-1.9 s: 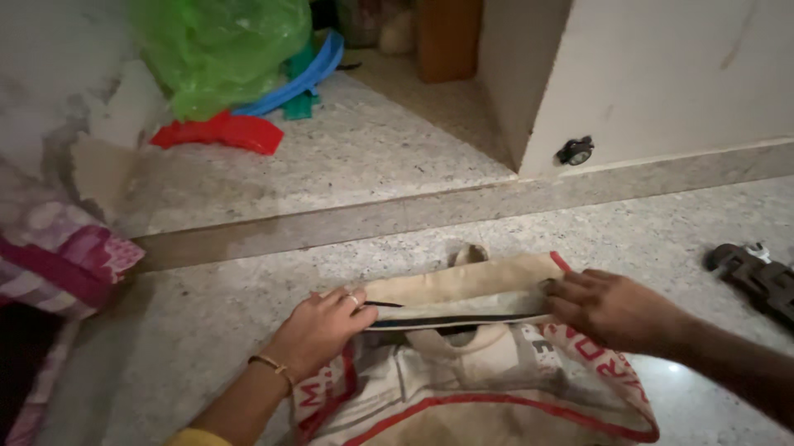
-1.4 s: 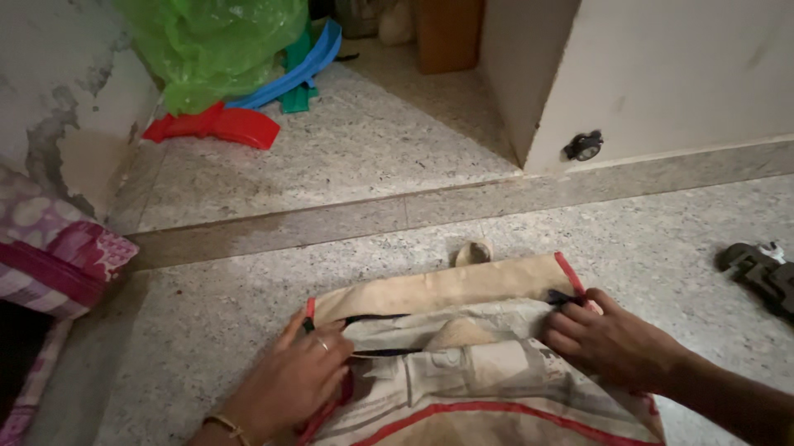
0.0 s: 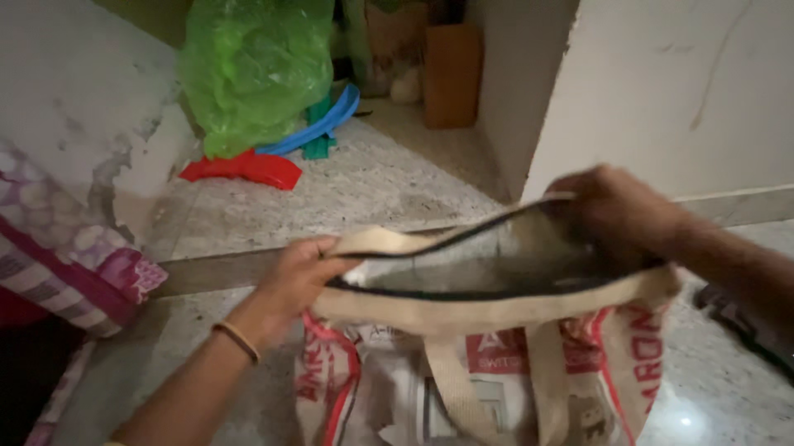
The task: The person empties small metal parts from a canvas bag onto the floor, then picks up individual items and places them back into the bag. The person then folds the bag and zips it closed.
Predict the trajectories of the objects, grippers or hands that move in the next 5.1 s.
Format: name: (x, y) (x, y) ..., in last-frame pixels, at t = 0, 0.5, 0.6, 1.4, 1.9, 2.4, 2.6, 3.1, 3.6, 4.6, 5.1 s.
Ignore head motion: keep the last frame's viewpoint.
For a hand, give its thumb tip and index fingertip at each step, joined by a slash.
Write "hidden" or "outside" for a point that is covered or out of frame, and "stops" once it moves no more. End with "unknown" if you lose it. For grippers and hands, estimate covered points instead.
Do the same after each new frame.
beige canvas bag with red trim: (484, 332) (474, 303) (476, 303) (496, 320) (482, 316) (479, 302) (487, 294) (481, 299) (494, 301) (488, 291) (505, 307)
left hand: (359, 260)/(370, 258) (323, 232)/(332, 249) (326, 231)/(335, 235) (323, 234)/(371, 249) (499, 214)/(490, 222) (469, 156)/(480, 191) (462, 157)/(483, 176) (451, 160)/(480, 162) (451, 212)/(444, 206) (378, 196)/(386, 166) (381, 240)/(386, 242)
right hand: (547, 216)/(543, 211) (532, 189)/(540, 199) (526, 196)/(534, 204) (555, 222)/(558, 245) (498, 182)/(507, 190) (526, 171)/(538, 170) (524, 195)/(528, 144) (512, 241)/(526, 179) (565, 220)/(557, 234) (548, 210)/(552, 219) (546, 214)/(535, 223)

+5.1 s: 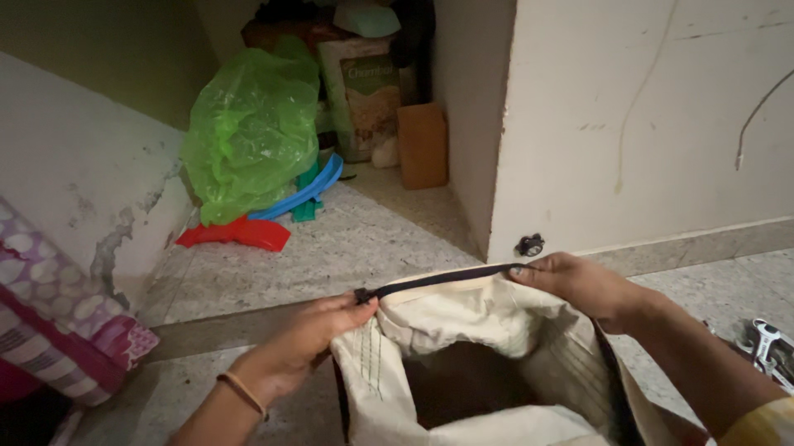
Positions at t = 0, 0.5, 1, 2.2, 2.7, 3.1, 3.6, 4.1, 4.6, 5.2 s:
beige canvas bag with red trim: (484, 362) (455, 360) (443, 363) (486, 382) (530, 388) (501, 382) (521, 388) (486, 374) (501, 378) (489, 383)
left hand: (367, 303)/(373, 304) (342, 266)/(384, 280) (330, 287)/(307, 236) (479, 315)/(463, 300) (463, 296)/(478, 293) (452, 287)/(446, 300) (445, 371)/(484, 342) (404, 309)/(436, 309) (434, 332)/(398, 299) (391, 344)/(387, 329)
right hand: (514, 274)/(509, 282) (527, 311)/(534, 320) (509, 282)/(501, 284) (508, 280)/(495, 289) (502, 296)/(495, 311) (497, 281)/(499, 285) (500, 309)/(497, 322) (489, 313)/(498, 278) (524, 278)/(523, 308) (518, 295)/(538, 302)

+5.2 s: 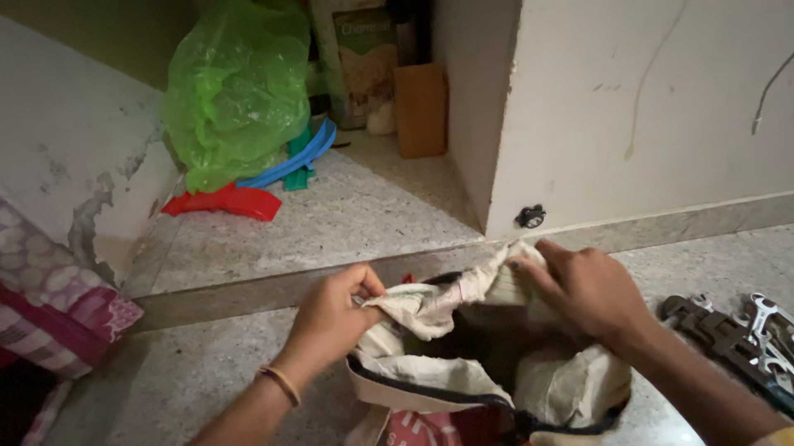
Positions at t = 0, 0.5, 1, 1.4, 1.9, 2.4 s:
beige canvas bag with red trim: (484, 353) (450, 337) (448, 342) (476, 338) (482, 349) (488, 352)
left hand: (383, 314)/(379, 299) (348, 291)/(350, 269) (339, 347)/(336, 290) (469, 296)/(467, 207) (507, 262)/(491, 267) (458, 330)/(457, 317)
right hand: (516, 264)/(536, 271) (490, 406)/(463, 366) (540, 361)/(528, 309) (573, 311)/(576, 294) (544, 288)/(558, 286) (542, 280)/(528, 286)

